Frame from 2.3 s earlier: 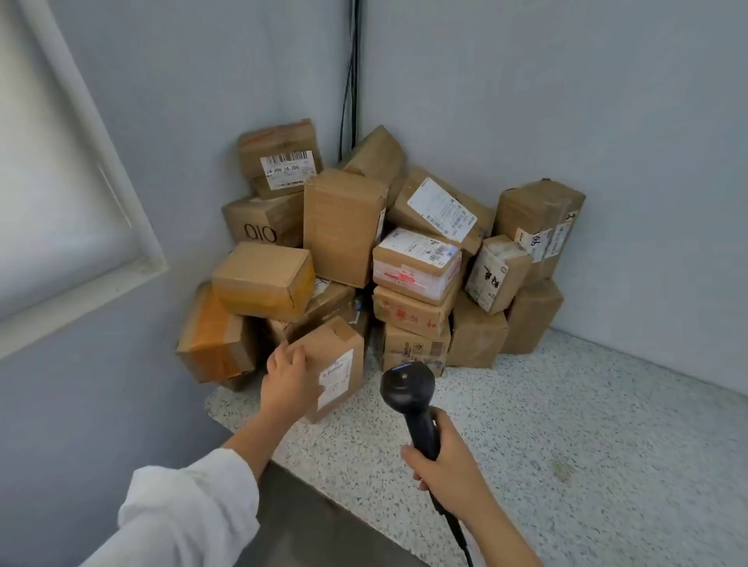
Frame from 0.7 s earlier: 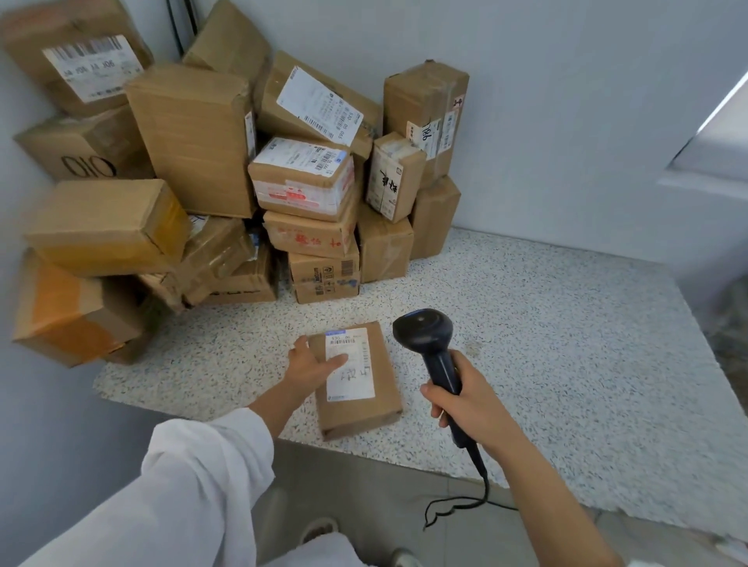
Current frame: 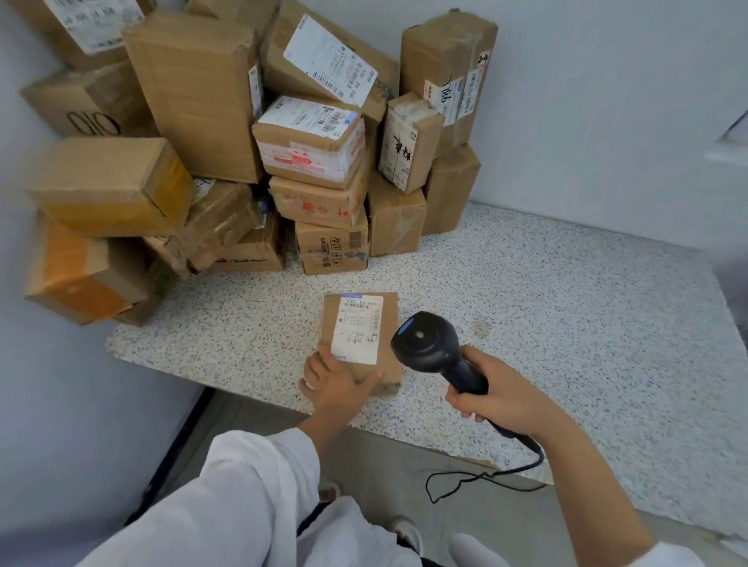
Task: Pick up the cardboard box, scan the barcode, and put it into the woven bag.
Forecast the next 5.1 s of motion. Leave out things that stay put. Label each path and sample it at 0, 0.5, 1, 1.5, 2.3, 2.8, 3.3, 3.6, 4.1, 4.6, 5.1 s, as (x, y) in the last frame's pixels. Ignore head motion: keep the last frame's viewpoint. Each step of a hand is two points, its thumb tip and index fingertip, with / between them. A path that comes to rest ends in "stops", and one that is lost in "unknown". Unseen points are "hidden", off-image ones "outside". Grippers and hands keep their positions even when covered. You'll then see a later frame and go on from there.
black handheld barcode scanner: (441, 353) (441, 343) (440, 344) (438, 345) (474, 348) (516, 371) (640, 461) outside outside outside outside
flat cardboard box with white label: (361, 340) (391, 341) (397, 348) (398, 347) (407, 348) (408, 356) (494, 374) (621, 437) outside outside outside
left hand: (379, 368)/(316, 340) (407, 386)/(361, 345) (401, 386)/(359, 331) (402, 386)/(357, 336) (376, 361)/(404, 289) (365, 346)/(442, 316) (459, 411)/(495, 329) (610, 518)/(624, 377) outside outside outside
right hand: (448, 396)/(441, 371) (432, 374)/(439, 368) (430, 374)/(434, 366) (427, 373)/(431, 367) (458, 376)/(463, 370) (488, 395)/(498, 385) (592, 477)/(612, 475) outside outside outside outside

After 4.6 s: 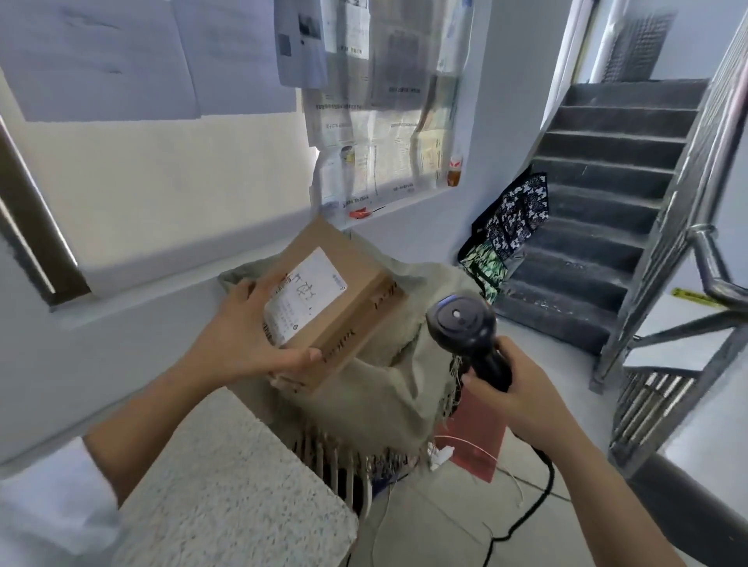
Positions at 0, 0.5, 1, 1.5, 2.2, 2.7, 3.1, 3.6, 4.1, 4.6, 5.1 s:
black handheld barcode scanner: (472, 341) (457, 267) (432, 249) (408, 248) (416, 249) (413, 282) (314, 369) outside hidden hidden hidden
flat cardboard box with white label: (327, 304) (365, 278) (358, 320) (346, 333) (358, 319) (365, 337) (365, 337) hidden hidden hidden hidden
left hand: (320, 350)/(293, 263) (375, 293)/(340, 256) (370, 323)/(340, 297) (353, 326)/(338, 319) (365, 295)/(353, 294) (369, 319)/(350, 314) (251, 467)/(220, 463) outside unknown
right hand: (462, 377)/(467, 355) (452, 287)/(456, 273) (430, 268)/(434, 257) (406, 264)/(408, 254) (416, 267)/(420, 254) (422, 304)/(418, 293) (331, 398)/(324, 376) outside unknown

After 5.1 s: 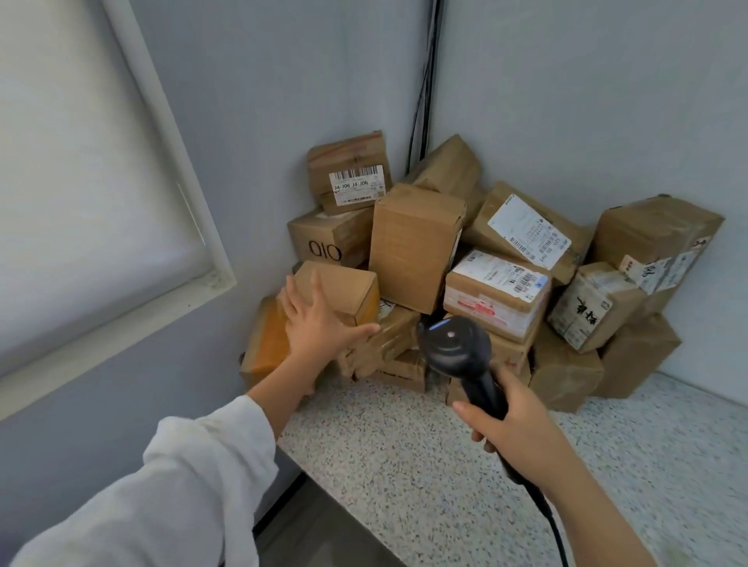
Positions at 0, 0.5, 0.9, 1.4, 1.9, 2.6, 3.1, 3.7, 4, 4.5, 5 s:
black handheld barcode scanner: (465, 365) (452, 354) (457, 358) (546, 407) (664, 485) (715, 499) (698, 513) (701, 526) (698, 565) outside outside
small cardboard box with yellow tape: (339, 296) (332, 302) (333, 299) (438, 375) (516, 480) (538, 472) (522, 474) (524, 517) (532, 528) (531, 517) (524, 516)
left hand: (380, 323)/(313, 267) (365, 315)/(298, 269) (356, 314)/(301, 270) (448, 416)/(413, 338) (524, 505)/(484, 424) (553, 458)/(506, 406) (518, 466)/(500, 422) (508, 493)/(481, 439) (495, 556)/(544, 473) (509, 543)/(519, 449) (496, 545)/(509, 449)
right hand: (447, 398)/(459, 373) (433, 386)/(442, 365) (437, 390)/(447, 367) (522, 442)/(535, 422) (637, 518)/(653, 505) (693, 539)/(708, 524) (677, 555)/(688, 538) outside/(693, 552) outside outside outside

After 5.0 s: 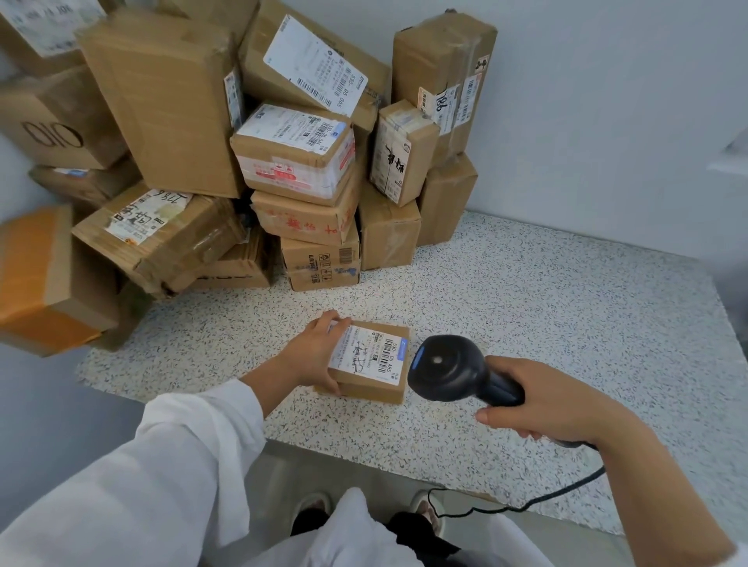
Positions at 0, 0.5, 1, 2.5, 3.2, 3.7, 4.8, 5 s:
black handheld barcode scanner: (465, 374) (466, 378) (465, 380) (599, 442) outside outside outside outside
small cardboard box with yellow tape: (367, 360) (366, 360) (366, 360) (465, 339) outside outside outside outside
left hand: (343, 391)/(347, 311) (341, 390)/(346, 312) (341, 391)/(347, 312) (441, 375)/(435, 276) outside outside outside outside
right hand: (472, 413)/(471, 392) (473, 417)/(468, 391) (473, 418)/(470, 393) (558, 471)/(596, 452) outside outside outside outside

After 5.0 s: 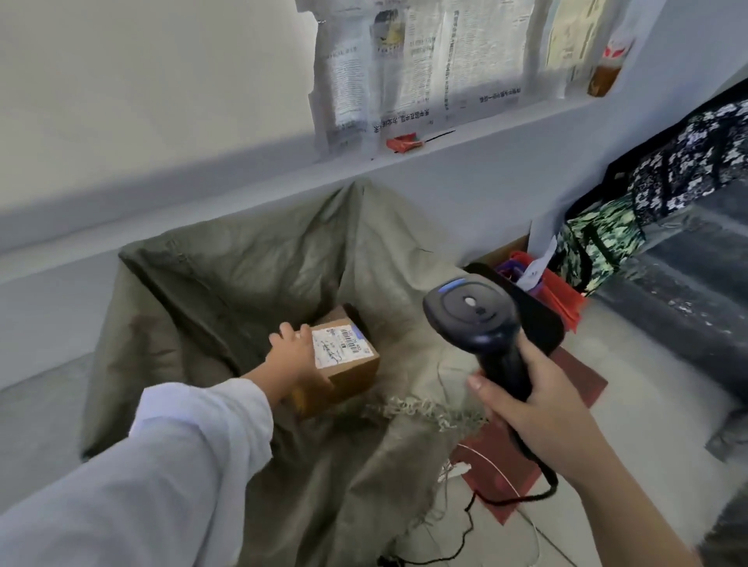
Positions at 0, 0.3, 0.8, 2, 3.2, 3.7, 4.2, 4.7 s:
black handheld barcode scanner: (485, 337) (467, 329) (445, 322) (321, 472) hidden hidden hidden hidden
small cardboard box with yellow tape: (334, 364) (360, 369) (363, 371) (311, 537) hidden hidden hidden hidden
left hand: (339, 379)/(302, 320) (356, 393)/(330, 350) (358, 389)/(355, 368) (151, 483)/(124, 444) unknown
right hand: (461, 377)/(471, 360) (445, 368)/(458, 354) (426, 356)/(439, 343) (329, 543)/(332, 512) unknown

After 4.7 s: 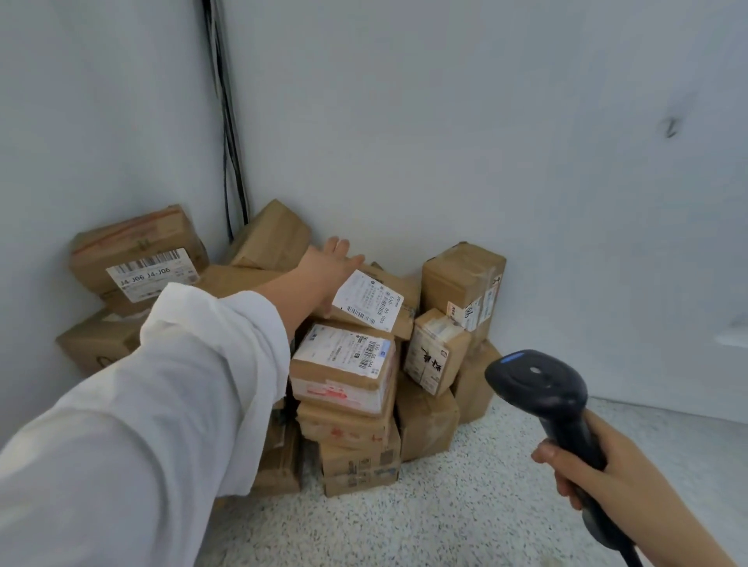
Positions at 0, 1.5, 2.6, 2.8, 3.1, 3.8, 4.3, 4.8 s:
black handheld barcode scanner: (553, 407) (726, 522) outside outside outside outside outside outside
long cardboard box with white label: (366, 299) (515, 442) (488, 508) (494, 519) (491, 517) stops
left hand: (338, 318)/(360, 250) (516, 493)/(479, 397) outside/(449, 489) outside/(457, 496) outside/(462, 501) outside/(460, 499) outside/(459, 498) outside/(456, 499)
right hand: (536, 451)/(541, 446) outside/(700, 564) outside outside outside outside outside outside

